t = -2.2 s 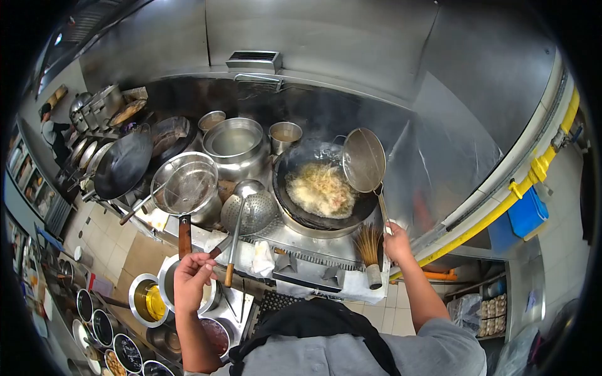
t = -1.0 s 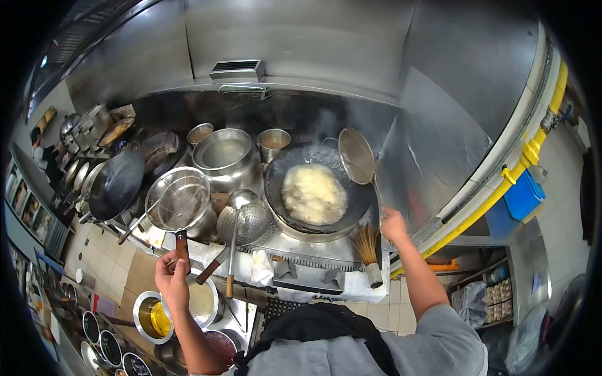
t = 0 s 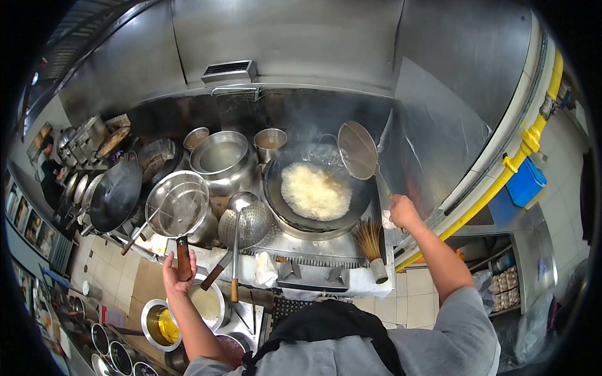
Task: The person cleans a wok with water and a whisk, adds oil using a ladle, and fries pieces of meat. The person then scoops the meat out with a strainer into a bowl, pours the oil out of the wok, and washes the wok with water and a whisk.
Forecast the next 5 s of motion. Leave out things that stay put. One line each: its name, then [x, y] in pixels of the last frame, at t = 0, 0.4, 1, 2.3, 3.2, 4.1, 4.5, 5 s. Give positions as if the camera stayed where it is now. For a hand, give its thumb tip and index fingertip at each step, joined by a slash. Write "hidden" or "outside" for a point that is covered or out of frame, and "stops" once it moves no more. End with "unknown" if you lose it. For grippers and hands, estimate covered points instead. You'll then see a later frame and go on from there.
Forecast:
fine mesh skimmer with metal handle: [357, 151] [327, 202] [332, 167] [325, 179] [381, 144] [181, 207] stops
large mesh strainer with wooden handle: [178, 205] [176, 199] [239, 165] [246, 166] [302, 186] [179, 195] [171, 207] [189, 185]
long steel ladle with wooden grip: [236, 240] [236, 240] [236, 240] [236, 240] [236, 240] [236, 240] [236, 240] [273, 189]
fried meat pieces: [316, 192] [311, 190] [325, 160] [246, 167] [303, 185] [181, 194] [174, 206] [190, 184]
left hand: [172, 251]/[187, 250] [199, 265]/[195, 260] [254, 234]/[247, 233] [258, 234]/[251, 231] [301, 241]/[298, 239] [202, 244]/[203, 247] [184, 253]/[193, 254] [210, 239]/[213, 242]
right hand: [392, 209]/[390, 205] [366, 221]/[365, 225] [377, 224]/[372, 218] [360, 225]/[358, 228] [404, 205]/[403, 199] [229, 244]/[228, 245] [233, 282]/[245, 296] [280, 241]/[280, 240]

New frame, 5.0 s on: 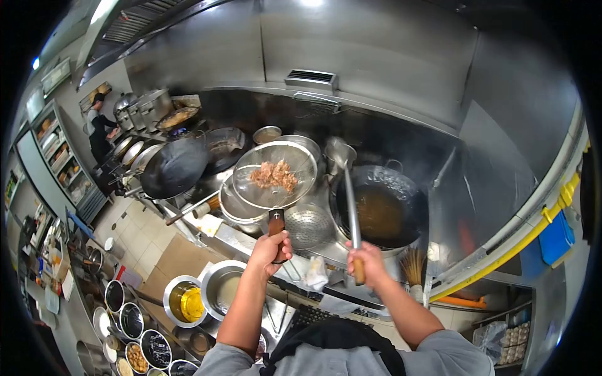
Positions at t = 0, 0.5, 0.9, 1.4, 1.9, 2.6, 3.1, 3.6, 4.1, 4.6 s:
large mesh strainer with wooden handle: [275, 176] [372, 197] [389, 193] [381, 204] [352, 198] [243, 190] stops
long steel ladle with wooden grip: [350, 199] [430, 193] [452, 215] [415, 235] [404, 228] [362, 230] outside hidden hidden hidden
fried meat pieces: [274, 176] [391, 195] [409, 194] [401, 199] [387, 191] [320, 195] outside hidden hidden hidden
left hand: [286, 231]/[288, 234] [383, 251]/[381, 255] [405, 258]/[403, 260] [385, 261]/[382, 263] [352, 255]/[349, 255] [219, 257]/[208, 261] outside outside outside outside
right hand: [352, 247]/[351, 245] [442, 236]/[441, 224] [466, 261]/[466, 243] [442, 264]/[437, 260] [431, 263]/[425, 257] [419, 275]/[402, 262] outside unknown

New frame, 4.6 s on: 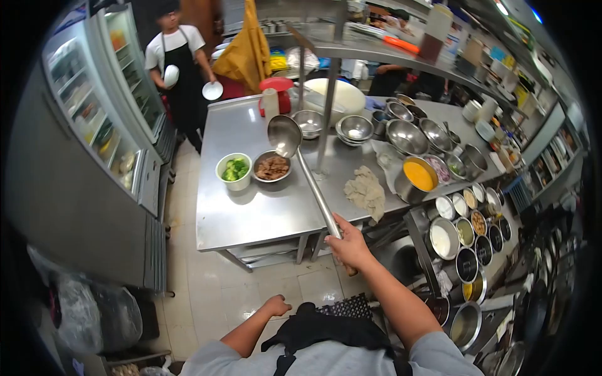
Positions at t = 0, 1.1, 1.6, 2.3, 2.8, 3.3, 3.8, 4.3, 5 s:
left hand: [289, 306]/[282, 299] outside outside outside outside unknown

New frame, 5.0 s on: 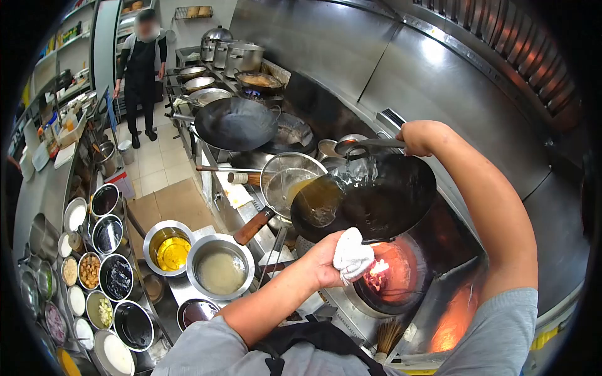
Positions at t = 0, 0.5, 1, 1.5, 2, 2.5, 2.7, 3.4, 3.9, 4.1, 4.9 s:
long steel ladle with wooden grip: [378, 144] [379, 108] [421, 169] [363, 196] [390, 223] [412, 286] [418, 272] [322, 264] [313, 254] stops
black two-handled wok: [364, 200] [366, 180] [378, 221] [388, 273] [393, 272] stops
white folded cloth: [352, 255] [329, 256] [351, 281] [358, 302] [365, 301] [311, 361] [329, 362] [244, 354] [284, 342] [316, 333] [351, 309]
bamboo wok whisk: [387, 340] [387, 340] [387, 340] [387, 340] [387, 340] [387, 340] [387, 340] [387, 340] [390, 340] [399, 338] [405, 257]
left hand: [352, 230]/[364, 239] [334, 238]/[358, 248] [357, 274]/[361, 276] [367, 294]/[364, 299] [374, 297]/[373, 302] [313, 351]/[319, 354] [327, 352]/[336, 354] [240, 347]/[260, 348] [289, 347]/[297, 338] [323, 334]/[329, 328] [353, 302]/[356, 302]
right hand: [410, 155]/[407, 148] [421, 125]/[413, 118] [444, 197]/[444, 193] [367, 204]/[370, 208] [412, 241]/[405, 241] [428, 308]/[427, 308] [422, 310]/[426, 298] [307, 289]/[314, 289] [383, 357]/[390, 358] [379, 358]/[384, 361] [407, 274]/[408, 271]

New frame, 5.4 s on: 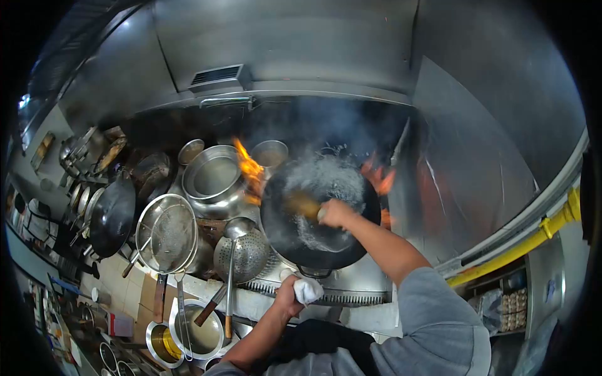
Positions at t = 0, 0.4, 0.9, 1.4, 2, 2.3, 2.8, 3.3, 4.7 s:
black two-handled wok: [321, 215] [321, 215] [322, 212] [311, 226] [326, 228] [353, 235] [288, 235] [320, 220] [330, 219]
white folded cloth: [306, 290] [308, 290] [320, 278] [267, 282] [263, 282] [302, 298] [231, 277] [299, 274] hidden
bamboo wok whisk: [307, 207] [315, 198] [292, 228] [377, 270] [386, 223] [376, 240] [398, 183] [354, 164] [380, 289]
left hand: [299, 278]/[307, 277] [298, 279]/[310, 277] [315, 265]/[320, 267] [273, 281]/[272, 280] [271, 288]/[258, 280] [305, 304]/[289, 293] [239, 277]/[237, 275] [301, 268]/[302, 267] [300, 285]/[286, 269]
right hand: [326, 219]/[328, 212] [327, 207]/[331, 203] [315, 245]/[313, 231] [398, 276]/[395, 258] [384, 239]/[390, 230] [360, 249]/[357, 245] [396, 223]/[407, 197] [350, 190]/[360, 177] [370, 318]/[386, 301]

